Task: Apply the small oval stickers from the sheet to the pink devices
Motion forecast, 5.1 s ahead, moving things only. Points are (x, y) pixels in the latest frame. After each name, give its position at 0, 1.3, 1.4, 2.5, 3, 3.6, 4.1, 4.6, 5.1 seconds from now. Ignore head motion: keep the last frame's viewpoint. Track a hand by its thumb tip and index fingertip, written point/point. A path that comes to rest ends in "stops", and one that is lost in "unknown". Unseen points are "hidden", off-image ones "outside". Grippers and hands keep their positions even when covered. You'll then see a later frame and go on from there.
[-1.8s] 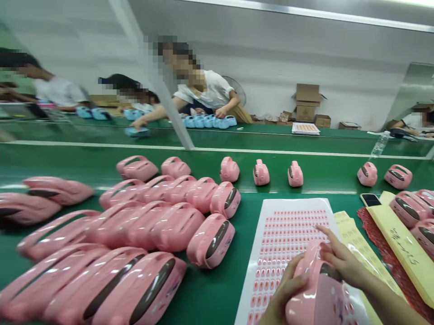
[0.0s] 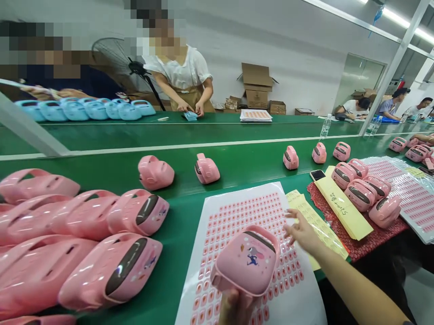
pink device with handle: (245, 262) (246, 264) (245, 263) (251, 253) (247, 260) (223, 270) (245, 270) (246, 271) (247, 274)
left hand: (233, 288)/(234, 256) (223, 270)/(227, 251) (224, 265)/(229, 249) (241, 253)/(236, 249) (220, 261)/(232, 243) (190, 279)/(212, 252) (220, 277)/(241, 249) (219, 282)/(241, 251) (224, 283)/(243, 256)
right hand: (284, 221)/(286, 214) (302, 199)/(303, 196) (302, 198)/(303, 196) (263, 246)/(261, 251) (283, 284)/(277, 269) (275, 316)/(261, 293) (260, 270)/(267, 244) (263, 263)/(275, 248) (265, 262)/(273, 236)

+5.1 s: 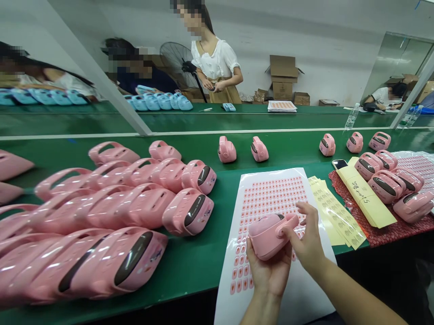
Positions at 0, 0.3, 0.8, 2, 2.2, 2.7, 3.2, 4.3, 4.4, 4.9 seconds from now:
pink device with handle: (271, 235) (239, 239) (216, 245) (239, 260) (244, 264) (248, 262) (247, 253) (276, 220) stops
left hand: (255, 235)/(270, 219) (215, 242)/(235, 219) (183, 257)/(207, 228) unknown
right hand: (288, 224)/(295, 205) (288, 250)/(295, 220) (291, 275)/(284, 260) (298, 256)/(296, 231) (300, 257)/(298, 223) (302, 262)/(297, 224) (308, 254)/(308, 221) (307, 251)/(308, 247) (306, 255)/(309, 247) (304, 261)/(307, 250)

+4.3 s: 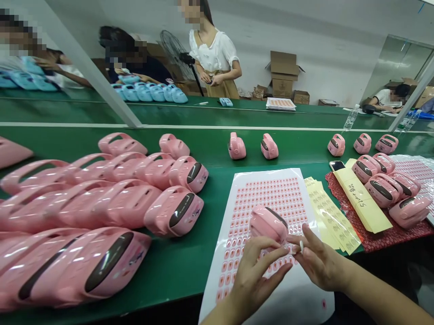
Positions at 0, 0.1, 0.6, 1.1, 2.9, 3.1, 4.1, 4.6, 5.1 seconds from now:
pink device with handle: (269, 225) (269, 225) (269, 225) (269, 225) (269, 227) (267, 228) (279, 250) (281, 255) (280, 254)
left hand: (284, 265)/(290, 251) (287, 268)/(296, 255) (286, 265)/(295, 265) (290, 268)/(295, 272) unknown
right hand: (300, 259)/(302, 258) (299, 263)/(302, 259) (297, 270)/(300, 262) (300, 278)/(307, 253) (273, 234)/(284, 198) (270, 223)/(270, 192) (283, 234)/(284, 201) (280, 243)/(281, 199) (290, 242)/(285, 216)

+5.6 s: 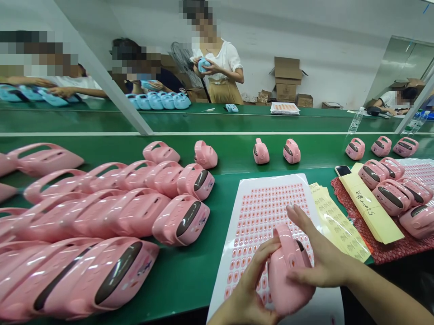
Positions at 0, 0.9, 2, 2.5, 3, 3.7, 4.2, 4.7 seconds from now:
pink device with handle: (290, 271) (283, 241) (327, 147) stops
pink device with handle: (292, 152) (292, 152) (293, 149) (277, 212) (262, 235) (267, 238) stops
left hand: (279, 311)/(275, 250) (256, 245)/(285, 222) unknown
right hand: (288, 281)/(290, 212) (296, 215)/(293, 206) (295, 146)/(298, 145) (292, 202)/(295, 191) (319, 193)/(321, 190) (318, 193)/(320, 192) (319, 193)/(320, 191) (318, 190)/(319, 188)

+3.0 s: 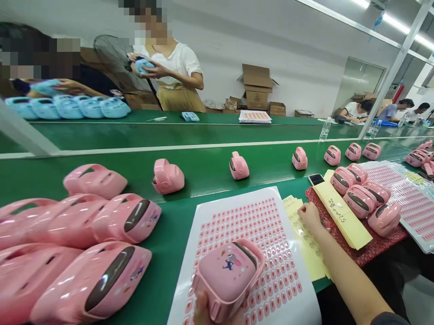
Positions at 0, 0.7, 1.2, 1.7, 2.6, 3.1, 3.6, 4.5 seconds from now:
pink device with handle: (228, 275) (233, 280) (233, 279) (231, 281) (239, 275) (236, 273) (223, 282) (206, 293)
left hand: (201, 285)/(209, 263) (203, 287)/(212, 260) (207, 276)/(216, 257) (204, 273)/(218, 253) (233, 256)/(229, 256) (231, 257)/(228, 258) unknown
right hand: (296, 207)/(297, 203) (295, 207)/(297, 205) (295, 207)/(297, 204) (295, 204)/(296, 201) (254, 252)/(258, 257) (253, 252)/(256, 258) (264, 262)/(259, 262) (256, 294)/(270, 262)

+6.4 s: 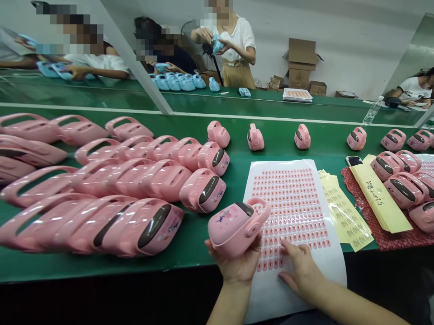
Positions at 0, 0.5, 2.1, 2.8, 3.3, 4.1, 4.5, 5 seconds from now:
pink device with handle: (237, 227) (257, 230) (290, 250) (277, 237) (275, 227) (295, 139) stops
pink device with handle: (302, 137) (302, 137) (302, 137) (302, 137) (302, 137) (305, 126) (318, 137) (283, 206)
left hand: (206, 241)/(234, 210) (253, 255)/(227, 219) (288, 263)/(290, 230) (261, 250)/(272, 219) (251, 223)/(270, 210) (289, 191)/(290, 184) (288, 186)/(285, 177) (252, 206)/(262, 197)
right hand: (287, 261)/(286, 236) (295, 241)/(300, 216) (293, 254)/(299, 199) (313, 222)/(306, 190) (301, 210)/(300, 189) (298, 126)/(301, 123) (328, 138)/(331, 139) (313, 183)/(313, 180)

